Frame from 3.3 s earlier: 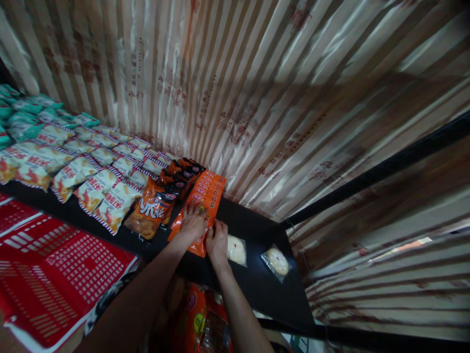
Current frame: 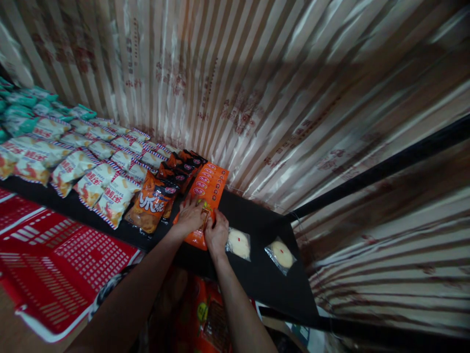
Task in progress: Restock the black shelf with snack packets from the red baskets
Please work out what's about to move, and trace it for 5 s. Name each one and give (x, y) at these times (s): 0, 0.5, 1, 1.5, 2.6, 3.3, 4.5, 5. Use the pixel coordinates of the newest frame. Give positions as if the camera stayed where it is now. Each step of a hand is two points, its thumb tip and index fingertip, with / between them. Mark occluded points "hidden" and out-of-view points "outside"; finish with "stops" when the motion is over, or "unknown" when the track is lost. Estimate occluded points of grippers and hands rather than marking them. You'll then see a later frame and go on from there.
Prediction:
orange snack stick packet: (214, 322) (214, 322) (214, 322) (214, 322) (215, 316) (207, 326) (204, 329) (206, 336)
left hand: (204, 213)/(205, 201) (204, 213)/(205, 201) (204, 213)/(205, 201) (205, 208)/(207, 202) (220, 352)/(234, 338) (184, 352)/(187, 316) (178, 338)/(184, 327) unknown
right hand: (212, 218)/(215, 210) (211, 218)/(215, 211) (213, 218)/(215, 211) (213, 220)/(213, 209) (223, 333)/(218, 311) (208, 340)/(217, 318) unknown

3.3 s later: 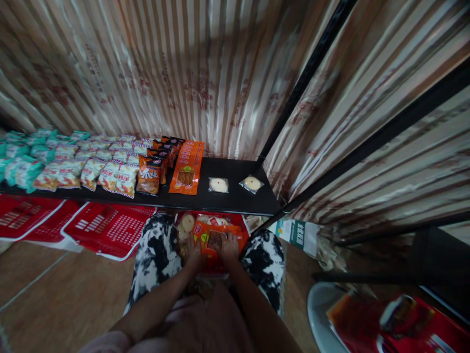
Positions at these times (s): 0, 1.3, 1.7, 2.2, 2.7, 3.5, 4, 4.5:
orange snack stick packet: (215, 240) (214, 243) (214, 243) (211, 245) (208, 244) (206, 247) (208, 256) (209, 257)

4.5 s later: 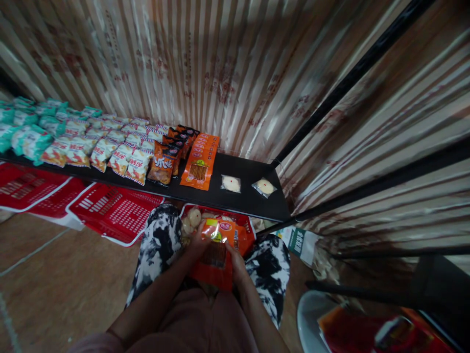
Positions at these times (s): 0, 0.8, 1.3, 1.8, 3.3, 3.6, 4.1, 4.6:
orange snack stick packet: (214, 254) (212, 247) (211, 245) (208, 248) (210, 242) (212, 242) (214, 249) (210, 239)
left hand: (211, 237)/(207, 220) (212, 234)/(217, 235) (213, 233)/(216, 229) (214, 235)/(217, 230) (210, 233)/(212, 229) (210, 232)/(211, 227) (212, 236)/(214, 230) (210, 226)/(212, 222)
right hand: (225, 241)/(221, 240) (218, 233)/(215, 232) (218, 229)/(211, 229) (215, 237)/(213, 230) (221, 243)/(221, 241) (222, 242)/(224, 243) (227, 237)/(228, 236) (223, 235)/(220, 234)

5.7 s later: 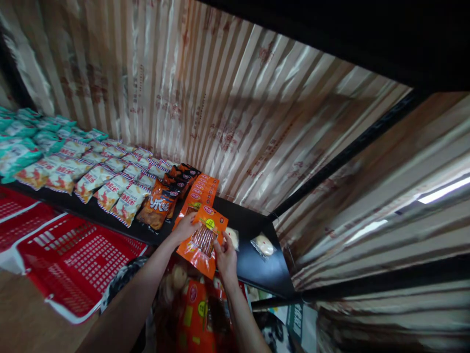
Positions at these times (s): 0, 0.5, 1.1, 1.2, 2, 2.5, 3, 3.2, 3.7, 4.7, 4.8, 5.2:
orange snack stick packet: (203, 240) (195, 227) (196, 223) (196, 223) (193, 224) stops
left hand: (202, 224)/(205, 215) (189, 214)/(192, 208) (188, 213)/(189, 207) (188, 213)/(189, 207) (195, 213)/(199, 208) (201, 218)/(204, 212) stops
right hand: (216, 240)/(221, 233) (207, 226)/(207, 220) (205, 221)/(205, 216) (205, 221)/(205, 216) (204, 220)/(204, 216) (203, 221)/(205, 216) stops

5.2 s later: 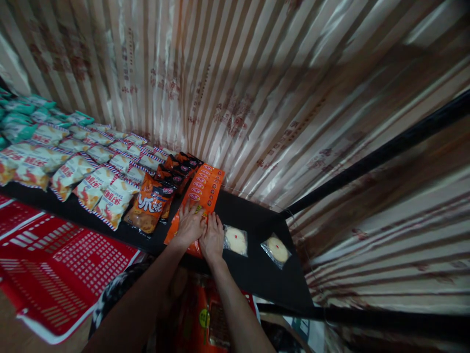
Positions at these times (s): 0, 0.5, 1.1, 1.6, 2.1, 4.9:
orange snack stick packet: (216, 324) (216, 324) (216, 324) (216, 324) (216, 324) (191, 347)
left hand: (203, 220)/(205, 210) (204, 221)/(208, 214) (204, 220)/(209, 215) (208, 232)/(216, 226) (222, 308)/(231, 302) (183, 331)/(186, 321)
right hand: (206, 225)/(209, 213) (206, 225)/(209, 214) (208, 225)/(210, 213) (209, 237)/(213, 220) (223, 311)/(223, 285) (213, 335)/(210, 319)

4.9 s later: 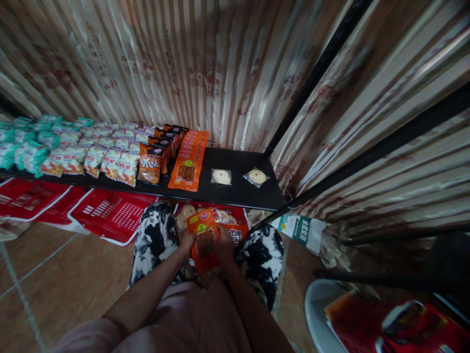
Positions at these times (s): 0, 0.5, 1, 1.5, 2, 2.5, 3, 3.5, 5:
orange snack stick packet: (206, 243) (204, 244) (203, 240) (205, 236) (210, 235) (208, 236) (206, 238) (202, 239) (200, 236)
left hand: (199, 236)/(200, 232) (195, 226)/(199, 228) unknown
right hand: (216, 232)/(215, 228) (211, 233)/(210, 239) (211, 231)/(210, 237) (216, 227)/(211, 230) (220, 226)/(216, 231) (212, 230)/(212, 238) (204, 231)/(205, 241) (200, 231)/(196, 230) (209, 227)/(212, 228)

